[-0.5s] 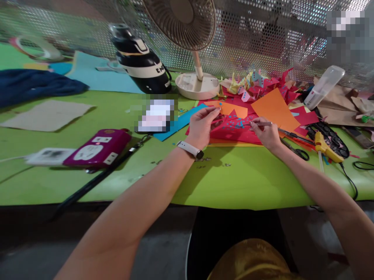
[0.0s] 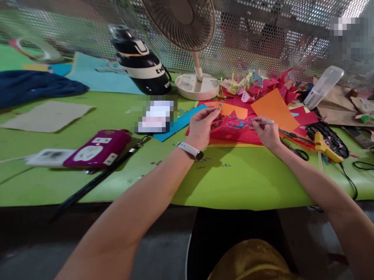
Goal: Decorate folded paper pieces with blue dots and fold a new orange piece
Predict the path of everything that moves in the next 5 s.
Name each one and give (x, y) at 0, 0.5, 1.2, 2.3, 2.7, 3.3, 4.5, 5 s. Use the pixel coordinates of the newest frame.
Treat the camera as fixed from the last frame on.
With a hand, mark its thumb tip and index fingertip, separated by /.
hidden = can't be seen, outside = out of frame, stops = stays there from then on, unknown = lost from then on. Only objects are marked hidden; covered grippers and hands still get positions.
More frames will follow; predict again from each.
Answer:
folded orange paper piece: (217, 107) (217, 107) (234, 116) (234, 117) (235, 118) (243, 123) stops
left hand: (222, 109)/(216, 109) (222, 110)/(217, 110) (237, 122)/(234, 122) (238, 122)/(235, 122) (239, 123)/(235, 123) (243, 127)/(239, 126) (245, 130)/(241, 132) (244, 129)/(241, 130)
right hand: (251, 121)/(250, 123) (254, 119)/(254, 120) (261, 111)/(261, 113) (259, 115)/(258, 116) (262, 114)/(261, 115) (250, 125)/(249, 116) stops

